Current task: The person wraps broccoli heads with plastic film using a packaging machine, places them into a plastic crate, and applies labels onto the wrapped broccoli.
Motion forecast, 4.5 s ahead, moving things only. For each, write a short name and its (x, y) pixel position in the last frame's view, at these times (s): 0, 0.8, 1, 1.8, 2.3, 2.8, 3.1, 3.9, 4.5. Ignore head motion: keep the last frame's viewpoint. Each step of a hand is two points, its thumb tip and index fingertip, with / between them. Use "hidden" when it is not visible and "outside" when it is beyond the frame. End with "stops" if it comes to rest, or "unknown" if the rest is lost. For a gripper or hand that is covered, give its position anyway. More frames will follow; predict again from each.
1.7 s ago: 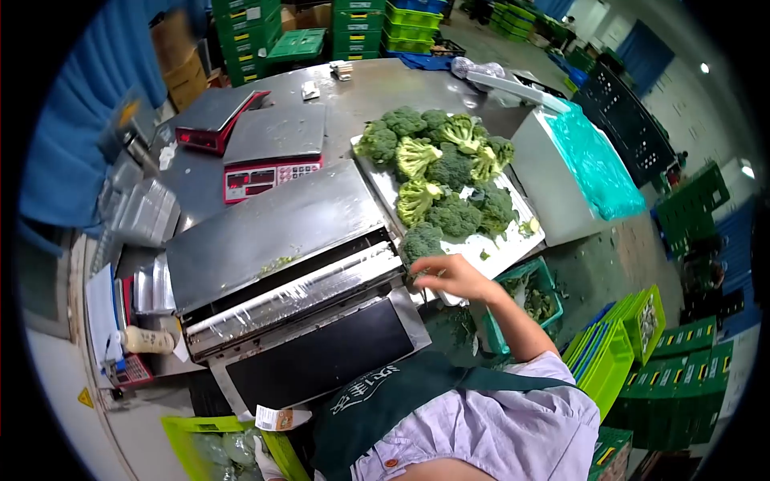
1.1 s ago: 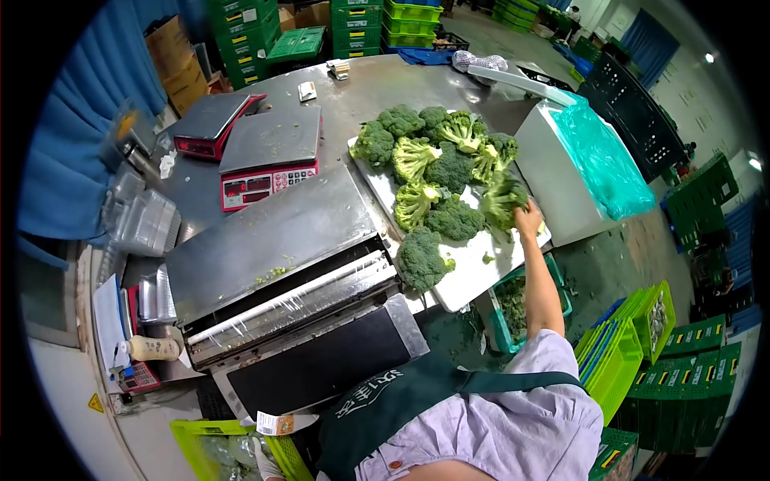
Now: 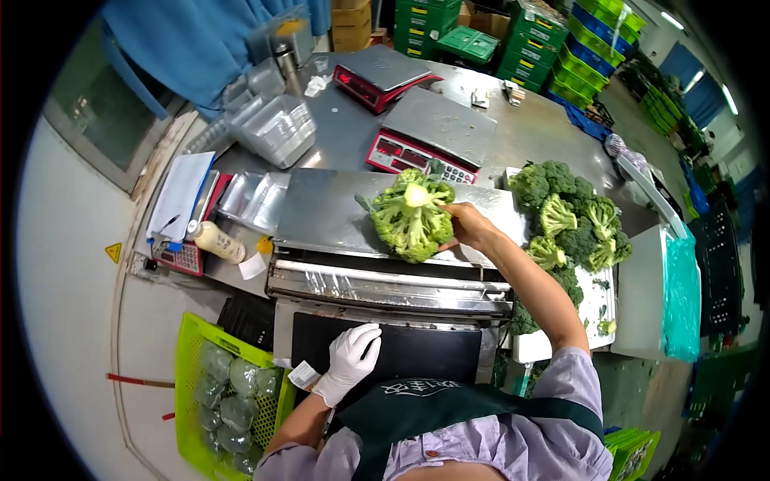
large broccoli head: (413, 215) (419, 225) (419, 225) (412, 233) (395, 367) (388, 375) (400, 373) (424, 444) (413, 419)
clear plastic film: (385, 286) (404, 292) (427, 307) (409, 250) (380, 332) (390, 367) (398, 362) (390, 279) (390, 279)
left hand: (377, 339)/(378, 332) (350, 302)/(351, 300) (326, 341)/(325, 338) (394, 263)/(386, 211) (366, 373)/(383, 348) (320, 374)/(323, 376) (357, 346)/(351, 351) (415, 405)/(430, 390) (379, 427)/(394, 380)
right hand: (440, 203)/(431, 213) (477, 313)/(475, 311) (552, 332)/(551, 336) (433, 271)/(444, 213) (412, 335)/(406, 345) (460, 366)/(466, 386) (440, 351)/(445, 356) (357, 435)/(362, 422) (436, 423)/(419, 388)

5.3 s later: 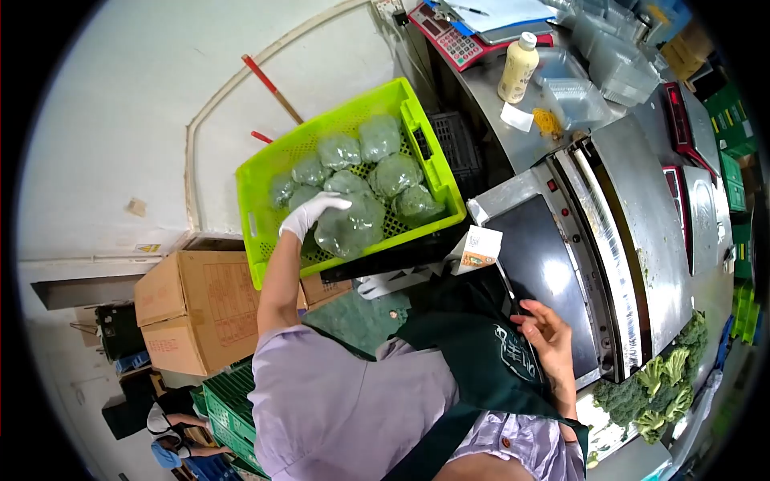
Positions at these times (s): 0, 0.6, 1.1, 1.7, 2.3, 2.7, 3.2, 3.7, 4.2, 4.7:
large broccoli head: (350, 225) (372, 218) (370, 215) (381, 222) stops
long-stalked broccoli head: (628, 404) (628, 404) (628, 404) (628, 404) (631, 403) (652, 427) (723, 263) (712, 244) (711, 241) (701, 245)
left hand: (349, 203)/(351, 200) (365, 197)/(352, 192) (363, 227)/(358, 202) (357, 184)/(350, 174) (551, 284)/(563, 279) (571, 313)/(582, 316) (565, 310)/(576, 308) unknown
right hand: (523, 325)/(525, 304) (511, 328)/(510, 318) (520, 333)/(518, 324) (636, 382)/(640, 373) (621, 409)/(628, 415) (628, 438)/(642, 445) (721, 275)/(722, 280) (716, 261)/(726, 269) (708, 248)/(719, 257) (684, 277)/(698, 277)

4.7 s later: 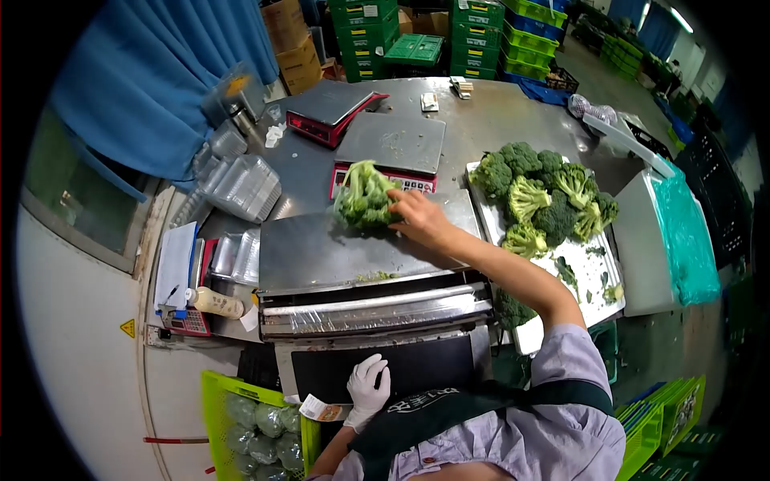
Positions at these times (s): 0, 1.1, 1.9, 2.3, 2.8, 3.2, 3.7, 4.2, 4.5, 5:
long-stalked broccoli head: (367, 198) (375, 215) (375, 215) (375, 215) (379, 216) (380, 217) (382, 217) (371, 247) stops
small pale broccoli head: (525, 240) (525, 240) (522, 248) (522, 209) (425, 154) (409, 140) (407, 142) (351, 203) stops
round dark broccoli head: (513, 308) (517, 296) (548, 291) stops
left hand: (386, 369)/(385, 363) (387, 369)/(387, 364) (382, 368)/(386, 361) (336, 250)/(315, 222) (377, 235)/(366, 202) (373, 237)/(362, 203) (369, 237)/(359, 206) (351, 261)/(338, 233) (348, 268)/(336, 238) (336, 264)/(319, 226)
right hand: (396, 226)/(395, 210) (533, 301)/(546, 283) (531, 254)/(535, 235) (546, 200)/(540, 205) (428, 140)/(441, 130) (405, 130)/(424, 109) (417, 141)/(421, 132) (377, 211)/(366, 199) (382, 219)/(371, 206) (384, 227)/(375, 204)

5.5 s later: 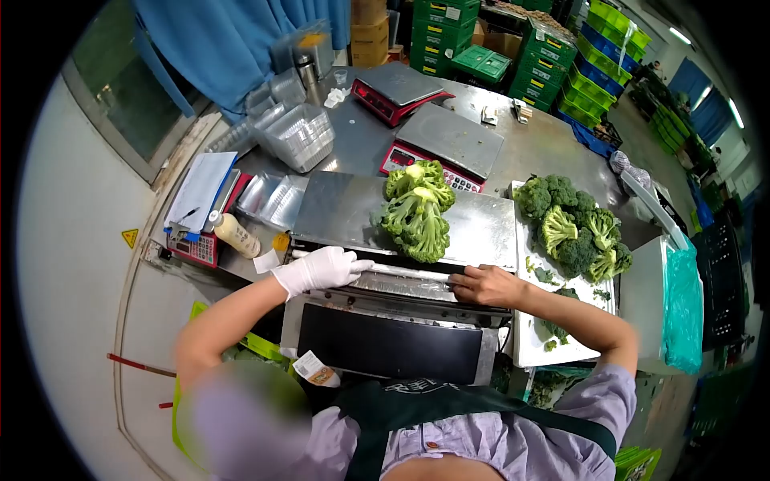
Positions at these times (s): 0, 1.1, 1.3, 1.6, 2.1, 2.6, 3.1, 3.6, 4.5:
clear plastic film: (409, 280) (412, 280) (414, 281) (413, 279) (414, 281) (415, 281) (408, 279) (416, 321) (415, 241)
left hand: (355, 275)/(365, 264) (348, 271)/(348, 270) (349, 270)/(348, 269) (349, 269)/(348, 268) (348, 269)/(346, 269) (348, 270)/(347, 269) (349, 268)/(348, 267) (323, 315)/(319, 321) (399, 258)/(397, 200)
right hand: (470, 293)/(459, 284) (425, 191)/(429, 188) (439, 184)/(444, 186) (426, 182)/(435, 188) (426, 176)/(433, 182) (444, 188)/(446, 194) (482, 291)/(470, 281) (513, 340)/(510, 341) (442, 270)/(448, 197)

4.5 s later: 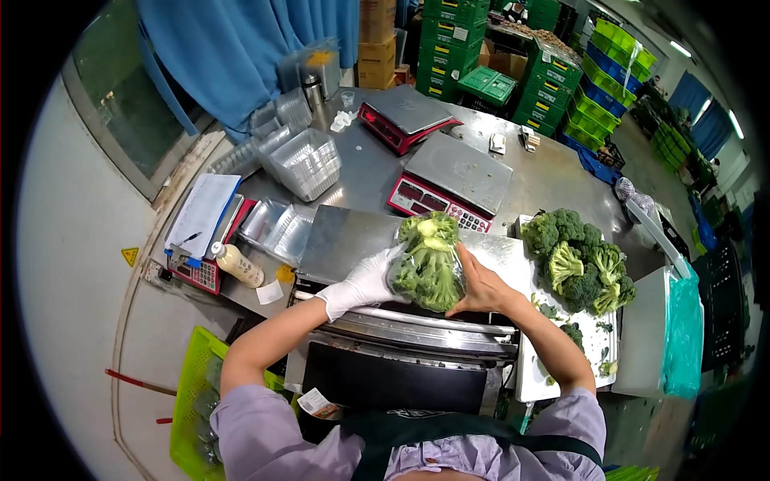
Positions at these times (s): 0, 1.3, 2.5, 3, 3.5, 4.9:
long-stalked broccoli head: (427, 274) (404, 428) (399, 432) (382, 461) (403, 470) (427, 266)
small pale broccoli head: (428, 231) (409, 393) (405, 389) (410, 460) (433, 472) (429, 228)
clear plastic film: (423, 283) (404, 407) (400, 405) (424, 440) (399, 448) (415, 332)
left hand: (409, 304)/(408, 243) (360, 388)/(380, 418) (371, 413)/(380, 400) (402, 441)/(409, 416) (409, 449)/(431, 416) (392, 277)/(411, 251)
right hand: (450, 316)/(459, 242) (457, 388)/(454, 410) (421, 415)/(421, 405) (486, 446)/(513, 427) (344, 444)/(363, 436) (462, 252)/(448, 228)

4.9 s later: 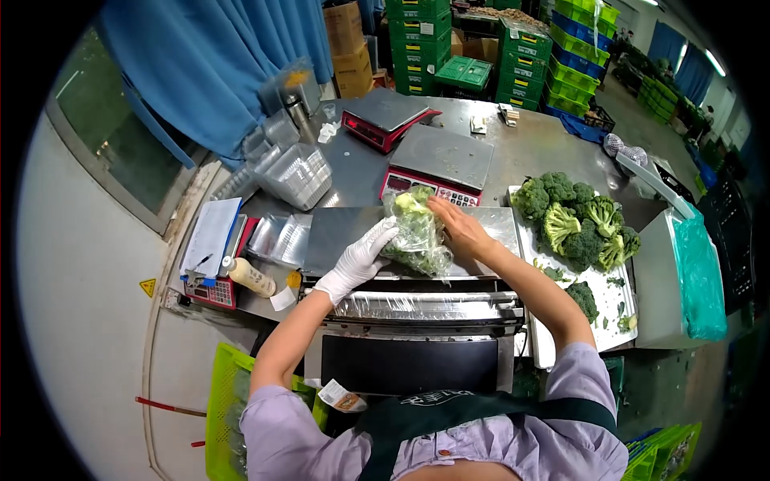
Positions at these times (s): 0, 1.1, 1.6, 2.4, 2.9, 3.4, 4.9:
long-stalked broccoli head: (417, 243) (411, 251) (413, 246) (419, 403) (418, 400) (428, 403) (467, 432)
small pale broccoli head: (413, 207) (410, 215) (410, 216) (427, 369) (421, 364) (429, 368) (458, 429)
clear plastic film: (415, 305) (401, 205) (414, 253) (412, 385) (415, 386) (418, 390) (391, 305)
left hand: (386, 258)/(396, 228) (333, 193)/(336, 181) (405, 269)/(390, 223) (393, 358)/(411, 381) (360, 390)/(369, 401) (394, 379)/(393, 373) (461, 455)/(428, 411)
right hand: (448, 224)/(428, 203) (476, 178)/(477, 137) (435, 277)/(439, 213) (441, 348)/(439, 376) (483, 376)/(491, 394) (454, 368)/(458, 368) (400, 413)/(400, 416)

